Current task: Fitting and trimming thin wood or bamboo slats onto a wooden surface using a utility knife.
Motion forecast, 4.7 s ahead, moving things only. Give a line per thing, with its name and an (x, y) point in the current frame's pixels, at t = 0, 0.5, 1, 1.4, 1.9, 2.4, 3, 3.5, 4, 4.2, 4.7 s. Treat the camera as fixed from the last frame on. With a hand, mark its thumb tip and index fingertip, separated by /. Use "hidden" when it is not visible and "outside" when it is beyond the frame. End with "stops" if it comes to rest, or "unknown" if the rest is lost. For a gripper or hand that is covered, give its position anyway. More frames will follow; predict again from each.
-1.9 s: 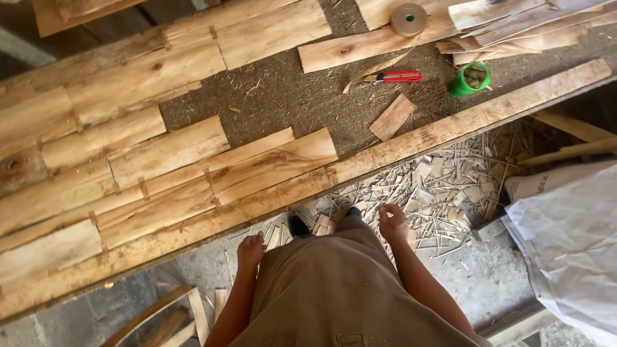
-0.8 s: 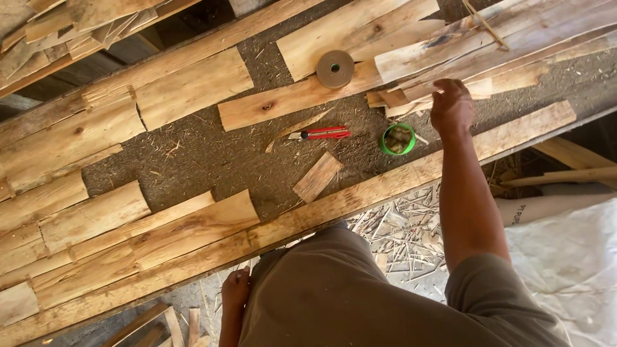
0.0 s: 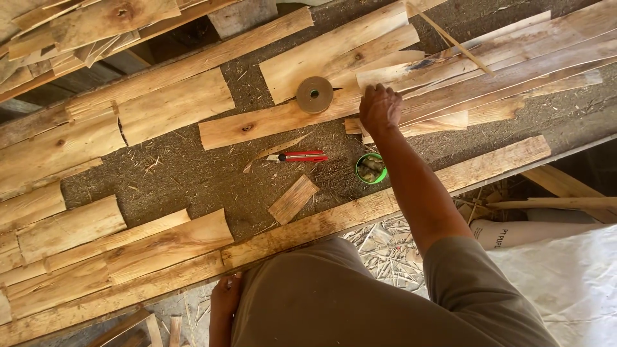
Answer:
long pale wood veneer slat: (485, 50) (506, 35) (440, 90) (442, 90) (450, 90) (469, 109) (522, 167) (408, 108) (323, 148) (314, 133) (277, 107)
left hand: (239, 273)/(237, 281) (248, 270)/(245, 278) (274, 173)/(291, 172) (301, 150)/(304, 147) (304, 160)/(301, 151) (312, 174)/(320, 173) (286, 188)/(293, 187) (268, 162)/(278, 156) (185, 156)/(194, 150) (172, 170)/(177, 168) (152, 176)/(154, 171)
right hand: (365, 99)/(373, 94) (380, 59)/(378, 56) (304, 157)/(306, 154) (336, 157)/(340, 144) (449, 104)/(444, 116) (476, 86)/(470, 91) (488, 150)/(527, 134) (406, 225)/(445, 194) (398, 182)/(404, 154) (390, 140)/(382, 112) (311, 134)/(311, 128)

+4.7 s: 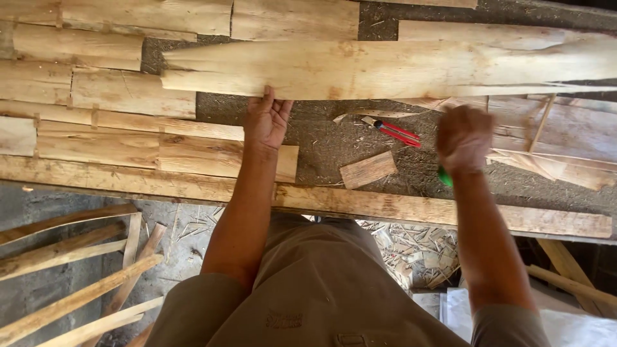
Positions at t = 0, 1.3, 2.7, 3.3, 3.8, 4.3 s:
long pale wood veneer slat: (395, 68) (357, 82) (353, 68) (361, 70) (359, 69) (368, 72)
red utility knife: (393, 132) (367, 121) (313, 112) (308, 95) (299, 73) (297, 65)
left hand: (269, 86)/(270, 82) (271, 91)/(274, 90) (289, 68)/(288, 59) (303, 78)/(304, 52) (299, 81)/(299, 55) (300, 84)/(300, 59)
right hand: (444, 118)/(450, 113) (381, 126)/(379, 120) (328, 126)/(331, 118) (320, 117)/(324, 102) (311, 101)/(320, 76) (311, 88)/(310, 70)

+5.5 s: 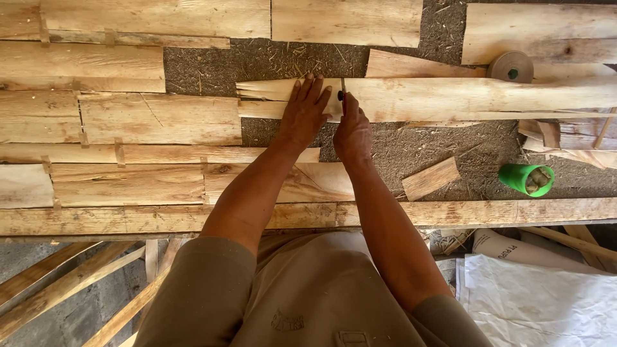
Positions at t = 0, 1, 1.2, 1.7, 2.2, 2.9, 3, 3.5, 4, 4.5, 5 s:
red utility knife: (343, 100) (342, 103) (342, 105) (343, 111) (342, 119) (341, 134) (340, 137) (347, 133) (338, 97) stops
right hand: (349, 119)/(348, 95) (353, 126)/(347, 100) (352, 128)/(346, 103) (352, 130)/(347, 108) (353, 138)/(344, 116) (354, 157)/(344, 131) (354, 158)/(343, 132) (352, 146)/(344, 129) (345, 116)/(345, 92) stops

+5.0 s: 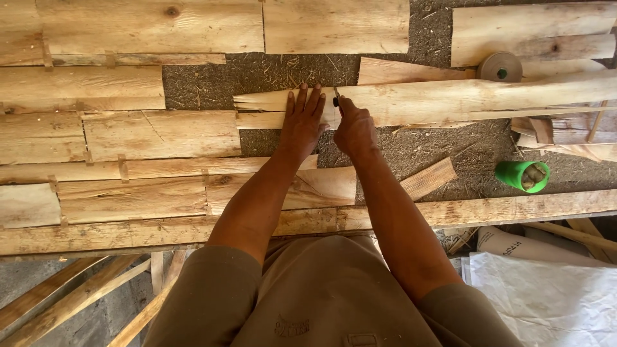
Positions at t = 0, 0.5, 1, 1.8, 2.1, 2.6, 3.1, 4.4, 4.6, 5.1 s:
red utility knife: (337, 104) (337, 114) (338, 128) (338, 151) (345, 147) (336, 107) (334, 103) (375, 164) stops
left hand: (329, 126)/(322, 93) (327, 126)/(321, 93) (327, 126)/(320, 93) (328, 127)/(322, 94) (328, 127)/(322, 94) (326, 126)/(321, 93) (325, 125)/(320, 93) (327, 125)/(318, 91) (320, 122)/(306, 103) (295, 124)/(296, 131)
right hand: (347, 125)/(342, 102) (347, 130)/(339, 115) (344, 139)/(338, 126) (344, 161)/(339, 145) (348, 155)/(344, 144) (343, 119)/(342, 102) (344, 124)/(339, 99) (380, 169)/(381, 161) (377, 156)/(383, 140) (368, 129)/(357, 86)

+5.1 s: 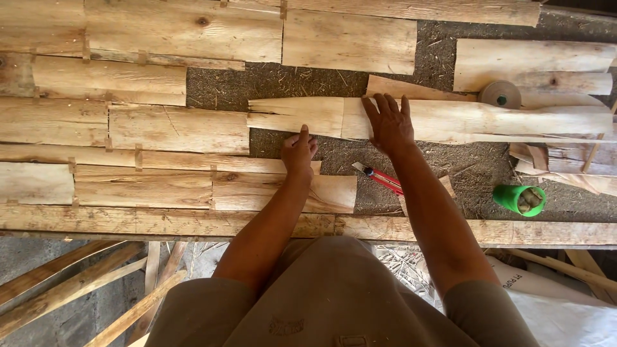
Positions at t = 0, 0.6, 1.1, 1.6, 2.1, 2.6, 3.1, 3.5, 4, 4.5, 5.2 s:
long pale wood veneer slat: (434, 120) (470, 117) (472, 118) (483, 114) (483, 114) (488, 110) (491, 113) (485, 115) (476, 107) (399, 94) (360, 83)
short split veneer offcut: (297, 116) (294, 108) (321, 106) (289, 125) (454, 126) outside outside outside outside hidden hidden
left hand: (305, 127)/(305, 134) (291, 101)/(292, 102) (332, 109)/(326, 101) (275, 119)/(282, 118) (348, 128)/(350, 130) (342, 111)/(340, 121) (337, 117)/(336, 122) (356, 130)/(350, 121) (334, 128)/(330, 119) (213, 116)/(212, 108) (192, 115)/(180, 95)
right hand: (373, 137)/(366, 95) (370, 138)/(356, 99) (368, 136)/(356, 104) (357, 140)/(361, 112) (457, 179)/(459, 172) outside/(615, 175) (553, 141)/(595, 128) (501, 141)/(519, 91) (502, 135)/(509, 84) (408, 119)/(402, 70) (347, 109)/(338, 60)

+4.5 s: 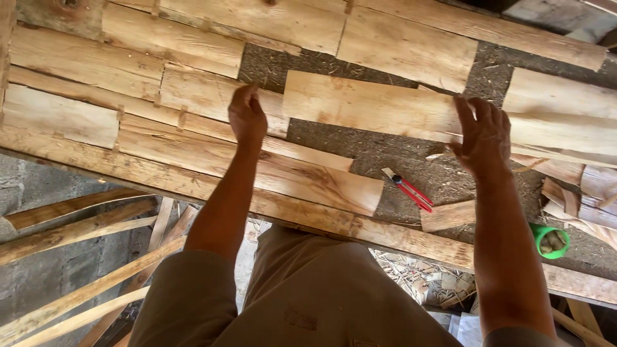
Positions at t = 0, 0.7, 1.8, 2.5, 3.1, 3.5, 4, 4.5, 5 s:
long pale wood veneer slat: (439, 116) (402, 95) (387, 97) (386, 98) (386, 96) (387, 97) (388, 98) (389, 102) (395, 100)
left hand: (258, 95)/(259, 86) (236, 88)/(229, 65) (244, 90)/(240, 66) (247, 90)/(243, 66) (246, 89)/(242, 64) (246, 90)/(242, 64) (247, 88)/(244, 63) (314, 95)/(317, 72) (362, 104)/(371, 75)
right hand: (450, 143)/(460, 94) (391, 119)/(396, 69) (380, 124)/(390, 73) (378, 126)/(391, 75) (371, 121)/(392, 75) (368, 120)/(391, 74) (371, 116)/(395, 75) stops

